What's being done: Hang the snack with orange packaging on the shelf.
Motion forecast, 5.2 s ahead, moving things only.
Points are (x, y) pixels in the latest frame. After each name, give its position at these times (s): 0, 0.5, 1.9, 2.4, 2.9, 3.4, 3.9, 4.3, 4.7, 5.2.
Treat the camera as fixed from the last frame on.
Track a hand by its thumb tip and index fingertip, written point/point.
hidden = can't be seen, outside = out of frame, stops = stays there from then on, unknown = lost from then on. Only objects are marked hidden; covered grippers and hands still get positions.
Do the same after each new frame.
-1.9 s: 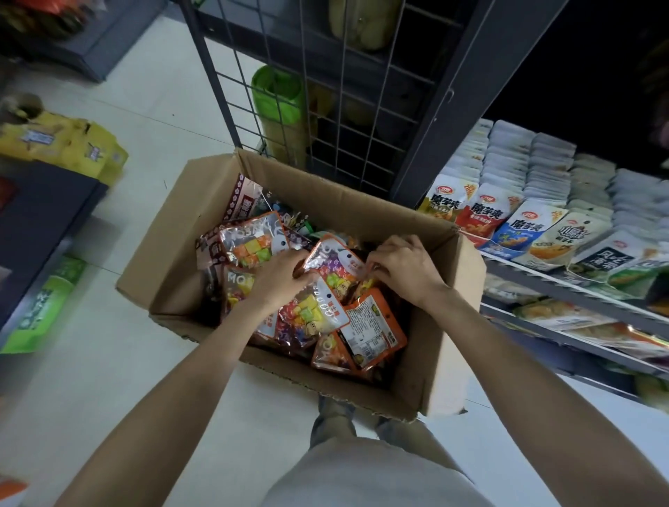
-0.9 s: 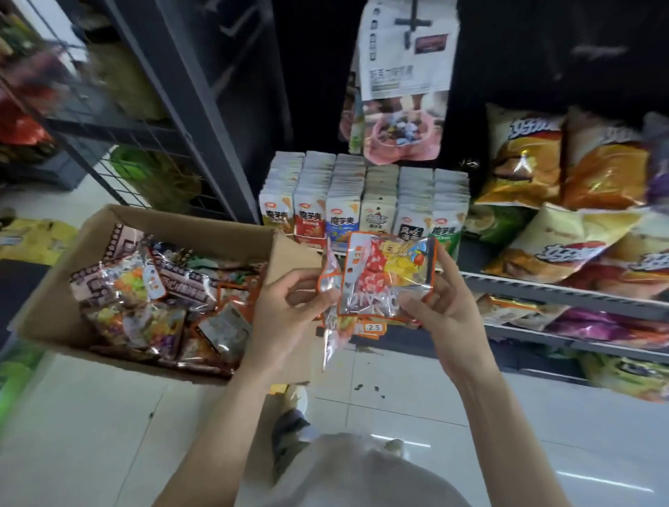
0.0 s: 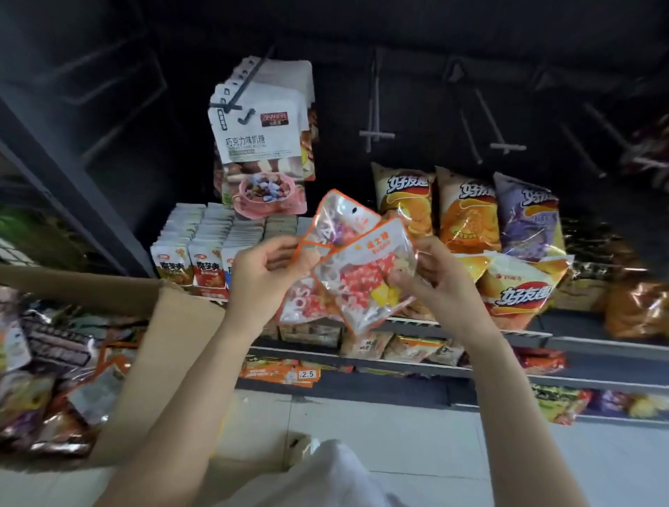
orange-edged pouch of red candies: (368, 274) (364, 178) (359, 95) (359, 95) (359, 95) (359, 95) hidden hidden hidden hidden
orange-edged pouch of purple and green candies: (337, 222) (275, 202) (363, 178) (365, 136) (362, 123) (362, 123) hidden hidden hidden hidden
orange-edged pouch of yellow and red candies: (305, 298) (273, 261) (348, 244) (316, 235) (369, 197) (368, 181) (366, 133) stops
left hand: (316, 254)/(313, 243) (258, 229)/(258, 219) (323, 208)/(323, 194) (294, 199)/(300, 189) (337, 157)/(337, 134) (350, 168)/(345, 133) (344, 169)/(343, 117) (217, 301)/(226, 287) (9, 429)/(30, 405) (39, 380)/(44, 358)
right hand: (390, 274)/(397, 249) (384, 190)/(393, 154) (404, 158)/(388, 152) (386, 152)/(385, 135) (403, 184)/(400, 170) (396, 160)/(393, 141) (370, 188)/(390, 154) (300, 294)/(297, 289) (132, 379)/(121, 369) (84, 403)/(83, 360)

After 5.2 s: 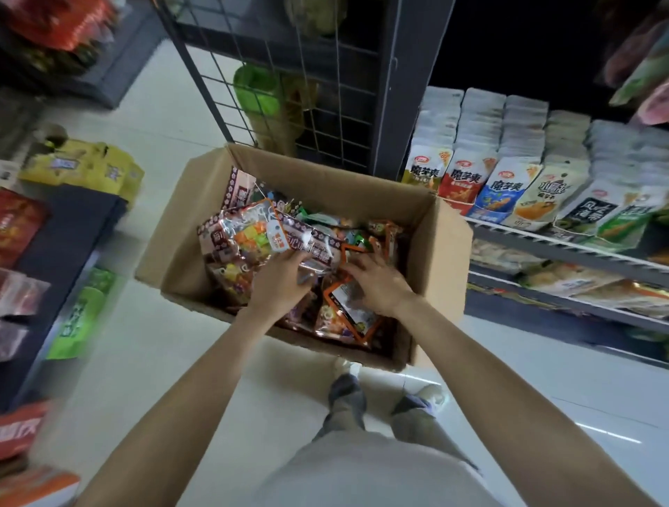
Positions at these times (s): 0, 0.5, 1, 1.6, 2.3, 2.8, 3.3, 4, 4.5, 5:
orange-edged pouch of yellow candies: (236, 280) (232, 273) (246, 237) (371, 238) outside outside outside outside hidden hidden
orange-edged pouch of purple and orange candies: (355, 307) (353, 306) (368, 237) (434, 246) outside outside outside outside outside outside
left hand: (317, 277)/(312, 256) (265, 283)/(272, 252) (246, 223)/(241, 215) (396, 215)/(392, 204) outside outside outside outside outside (480, 225)/(493, 220)
right hand: (352, 304)/(339, 261) (351, 295)/(343, 265) (378, 236)/(377, 221) (491, 249)/(470, 240) outside outside outside outside outside (606, 216)/(580, 208)

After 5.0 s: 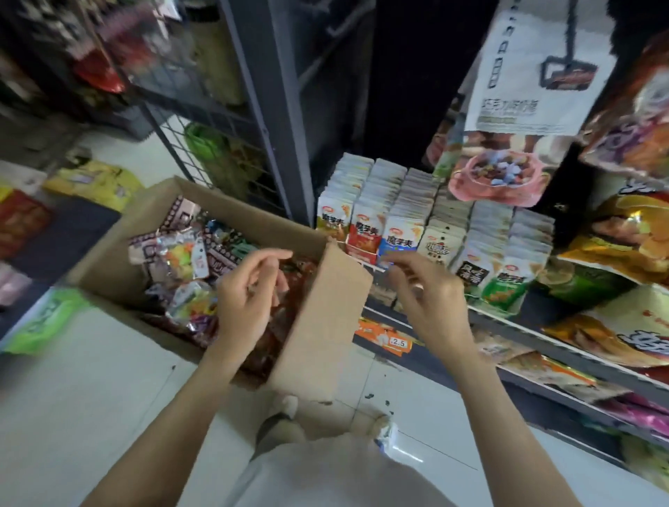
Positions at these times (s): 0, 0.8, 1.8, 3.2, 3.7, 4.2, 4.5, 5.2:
orange-edged pouch of green and purple candies: hidden hidden (207, 251) (263, 274) (547, 405) outside outside outside
orange-edged pouch of yellow and orange candies: hidden hidden (141, 228) (227, 237) (467, 315) (564, 246) (555, 195) (528, 199)
orange-edged pouch of yellow and purple candies: hidden hidden (225, 239) (280, 261) (482, 319) (559, 261) (559, 220) (549, 223)
left hand: (274, 254)/(291, 253) (231, 303)/(228, 279) (156, 227)/(159, 230) (267, 276)/(268, 250) (451, 341)/(452, 306) (519, 267)/(517, 239) (519, 225)/(505, 195) (496, 229)/(499, 203)
right hand: (395, 265)/(384, 257) (264, 313)/(238, 285) (259, 234)/(260, 236) (277, 301)/(285, 285) (495, 371)/(566, 315) outside outside outside

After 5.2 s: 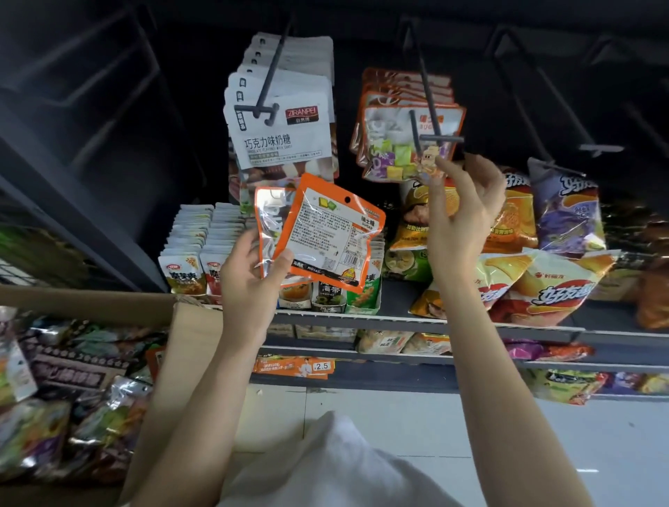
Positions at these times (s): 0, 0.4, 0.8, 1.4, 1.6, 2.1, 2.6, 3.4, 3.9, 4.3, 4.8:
orange-edged pouch of yellow and orange candies: (272, 225) (318, 230) (359, 220) (419, 172) (419, 174) (415, 157) (414, 132) (414, 132) hidden hidden hidden
orange-edged pouch of yellow and purple candies: (330, 233) (380, 242) (474, 269) (433, 237) (430, 238) (426, 217) (443, 205) (422, 198) (412, 149) (412, 119) (406, 138)
left hand: (292, 250)/(283, 228) (336, 260)/(321, 230) (339, 239)/(323, 204) (374, 192)/(376, 172) (374, 195)/(379, 178) (377, 167)/(355, 134) (381, 170)/(377, 137) (402, 166)/(410, 148) (390, 177)/(386, 111) (387, 157)/(382, 92) (294, 271)/(298, 253)
right hand: (432, 175)/(431, 163) (390, 251)/(406, 241) (493, 262)/(503, 240) (450, 231)/(458, 208) (449, 232)/(458, 208) (443, 205)/(452, 186) (456, 201)/(470, 188) (427, 213)/(454, 173) (419, 168)/(438, 131) (418, 154)/(439, 106) (373, 280)/(362, 266)

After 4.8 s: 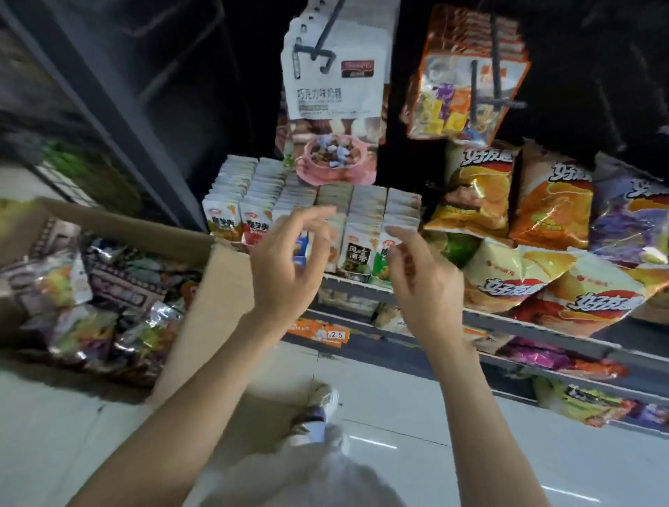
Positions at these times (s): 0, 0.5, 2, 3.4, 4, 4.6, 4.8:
orange-edged pouch of orange and lime candies: hidden hidden (37, 267) (383, 313) (457, 167) (466, 150) (465, 143)
orange-edged pouch of red and purple candies: hidden hidden outside (320, 297) (398, 176) (417, 157) (418, 152)
orange-edged pouch of orange and green candies: (54, 282) (54, 282) (32, 258) (314, 266) (376, 164) (393, 151) (392, 145)
left hand: (324, 223)/(330, 206) (85, 353)/(87, 328) (18, 247)/(30, 244) (340, 262)/(336, 271) (397, 164)/(396, 163) (409, 148)/(408, 161) (405, 143)/(402, 158)
right hand: (399, 246)/(390, 231) (198, 327)/(186, 319) (117, 263)/(99, 252) (394, 269)/(404, 259) (472, 186)/(543, 132) (486, 171)/(512, 130) (486, 160)/(508, 123)

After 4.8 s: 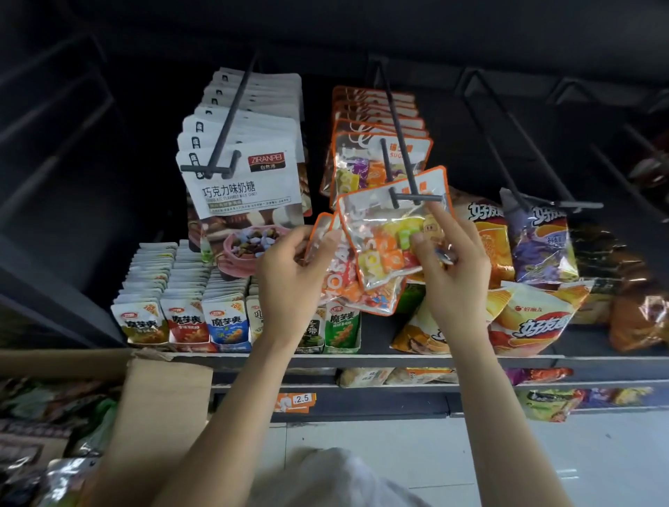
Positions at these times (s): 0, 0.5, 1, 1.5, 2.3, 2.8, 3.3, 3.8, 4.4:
orange-edged pouch of orange and lime candies: (395, 227) (381, 178) (387, 183) (387, 183) hidden hidden hidden hidden hidden
orange-edged pouch of red and purple candies: (350, 280) (327, 308) (408, 303) (405, 266) (395, 198) (395, 198) hidden hidden hidden
orange-edged pouch of orange and green candies: (321, 232) (271, 277) (346, 335) (345, 302) (339, 298) (378, 247) (375, 211) (376, 173) (364, 203)
left hand: (335, 232)/(334, 244) (287, 265)/(292, 264) (344, 276)/(321, 299) (345, 232)/(337, 264) (307, 245)/(310, 273) (353, 244)/(342, 208) (359, 232)/(338, 168) (369, 206)/(341, 140) (195, 411)/(190, 380)
right hand: (418, 233)/(430, 197) (396, 210)/(421, 179) (434, 262)/(444, 260) (423, 225)/(421, 200) (406, 248)/(403, 223) (409, 260)/(426, 226) (390, 230)/(411, 193) (388, 204)/(413, 163) (311, 380)/(305, 360)

